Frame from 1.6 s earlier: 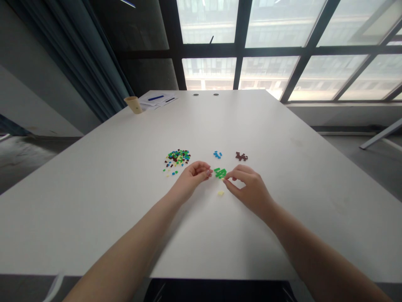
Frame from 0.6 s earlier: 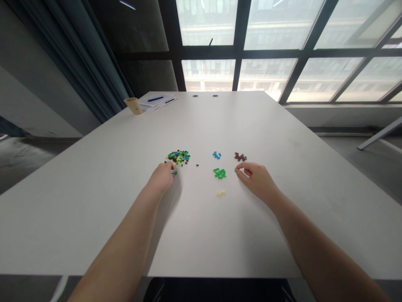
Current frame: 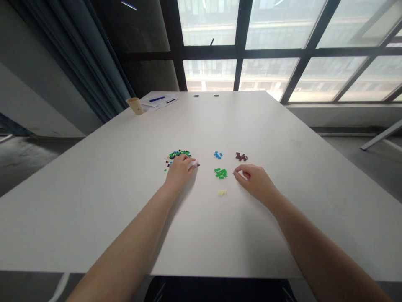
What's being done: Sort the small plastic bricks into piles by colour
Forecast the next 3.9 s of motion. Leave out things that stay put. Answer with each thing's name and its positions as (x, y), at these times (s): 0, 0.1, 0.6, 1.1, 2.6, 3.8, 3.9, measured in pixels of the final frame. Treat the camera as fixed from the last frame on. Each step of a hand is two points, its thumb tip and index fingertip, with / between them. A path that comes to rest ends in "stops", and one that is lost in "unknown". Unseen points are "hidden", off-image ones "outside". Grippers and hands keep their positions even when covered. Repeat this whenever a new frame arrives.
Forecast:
brown brick: (199, 165) (199, 164) (207, 168) (220, 181) (247, 157) stops
left hand: (194, 165)/(195, 161) (197, 167)/(200, 164) (207, 169)/(210, 169) (220, 180)/(220, 174) (202, 164)/(202, 165) (177, 170)/(183, 166) (181, 167)/(186, 163)
right hand: (237, 173)/(235, 176) (236, 174)/(234, 176) (233, 175)/(230, 177) (225, 180)/(218, 179) (250, 158)/(248, 158) (255, 163)/(248, 162) (251, 165)/(244, 163)

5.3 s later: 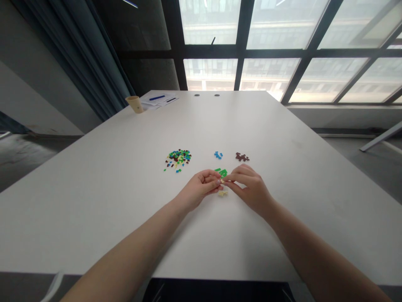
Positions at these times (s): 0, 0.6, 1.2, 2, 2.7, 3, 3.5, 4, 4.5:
pale yellow brick: (222, 180) (223, 181) (229, 196) stops
green brick: (178, 170) (178, 170) hidden hidden (222, 181) (223, 183) (227, 180) (230, 176) (226, 177)
blue brick: hidden hidden hidden hidden (178, 172) (178, 172) (178, 172) (178, 172) (192, 176)
left hand: (225, 182)/(220, 178) (225, 182)/(220, 179) (177, 176)/(179, 172) (180, 169)/(183, 170) (225, 183)/(222, 181) (226, 184)/(221, 180) (226, 185)/(221, 182) (210, 176)/(208, 174) (177, 175)/(179, 172)
right hand: (226, 182)/(223, 183) (225, 182)/(223, 182) (233, 195)/(230, 197) (235, 182)/(238, 188) (227, 184)/(226, 180) (227, 186)/(223, 183) (230, 182)/(225, 181) (233, 178)/(230, 177) (231, 176)/(229, 176)

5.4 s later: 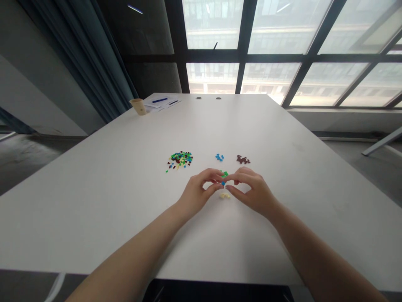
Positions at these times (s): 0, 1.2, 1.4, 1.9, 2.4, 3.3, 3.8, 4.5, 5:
blue brick: (223, 184) (232, 180) (235, 176) (231, 180) (227, 176) (230, 171) (222, 157) stops
left hand: (224, 185)/(223, 176) (233, 179)/(228, 172) (235, 173)/(232, 169) (230, 178)/(227, 172) (226, 175)/(225, 170) (211, 163)/(209, 163) (181, 165)/(185, 163) (183, 165)/(186, 165) (189, 166)/(194, 168)
right hand: (229, 186)/(224, 182) (232, 181)/(229, 179) (235, 177)/(231, 174) (231, 180)/(227, 177) (231, 179)/(227, 175) (232, 173)/(229, 169) (225, 158)/(224, 158) (249, 162)/(245, 164) (246, 164)/(242, 167)

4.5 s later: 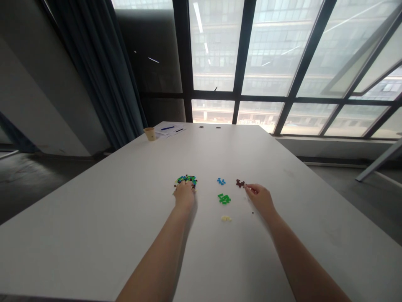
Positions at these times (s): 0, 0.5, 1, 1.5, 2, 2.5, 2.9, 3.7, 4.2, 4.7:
pale yellow brick: hidden hidden (230, 194) (231, 196) (229, 196) (229, 197) (229, 197) (230, 199) (232, 216) (232, 217)
left hand: (192, 188)/(193, 188) (196, 189)/(200, 191) (229, 195)/(228, 193) (229, 195)/(230, 198) (229, 195)/(230, 201) (229, 196)/(230, 202) (229, 195)/(230, 201) (216, 185)/(218, 187) (190, 191)/(195, 190) (189, 188)/(194, 187)
right hand: (246, 186)/(244, 188) (244, 187)/(241, 190) (233, 197)/(227, 193) (232, 196)/(226, 194) (231, 198)/(226, 196) (231, 198)/(226, 196) (231, 198)/(226, 196) (230, 199)/(227, 197) (235, 217)/(230, 216) (233, 211)/(230, 211)

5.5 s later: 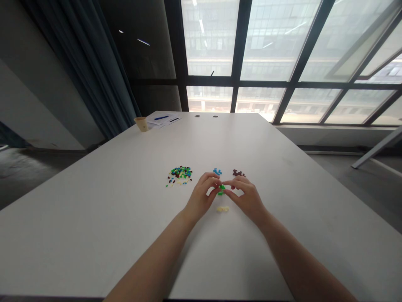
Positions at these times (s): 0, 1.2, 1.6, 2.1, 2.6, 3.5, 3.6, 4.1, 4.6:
blue brick: hidden hidden hidden hidden hidden (223, 186) (223, 187) (222, 188) (226, 171)
left hand: (221, 188)/(222, 186) (205, 181)/(204, 173) (185, 183)/(186, 178) (185, 180)/(188, 179) (183, 181)/(188, 180) (222, 187)/(218, 180) (222, 188)/(218, 179) (222, 189)/(220, 180) (186, 178)/(189, 174)
right hand: (224, 189)/(221, 186) (228, 189)/(227, 191) (226, 195)/(225, 195) (233, 183)/(231, 185) (233, 185)/(231, 187) (225, 187)/(222, 186) (225, 187)/(222, 187) (224, 189)/(222, 190) (229, 171)/(228, 173)

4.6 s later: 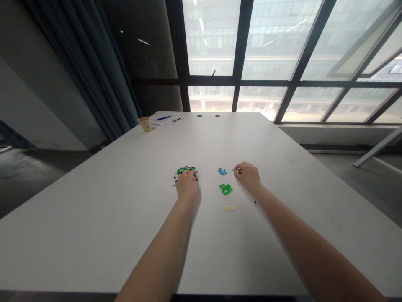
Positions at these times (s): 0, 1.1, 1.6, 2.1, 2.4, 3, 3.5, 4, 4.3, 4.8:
pale yellow brick: hidden hidden hidden (226, 181) (234, 185) (236, 185) (235, 185) (235, 205) stops
left hand: (194, 178)/(196, 174) (197, 178)/(200, 182) (195, 179)/(198, 180) (226, 180)/(221, 175) (234, 186)/(226, 180) (235, 188)/(226, 183) (236, 188)/(230, 186) (209, 173)/(204, 172) (209, 172)/(204, 172) (196, 182)/(197, 181)
right hand: (236, 171)/(234, 173) (242, 176)/(238, 175) (245, 181)/(241, 181) (240, 184)/(236, 183) (237, 186)/(235, 184) (238, 186)/(236, 187) (238, 186)/(236, 188) (238, 203)/(236, 205) (241, 203)/(235, 207) (247, 184)/(258, 192)

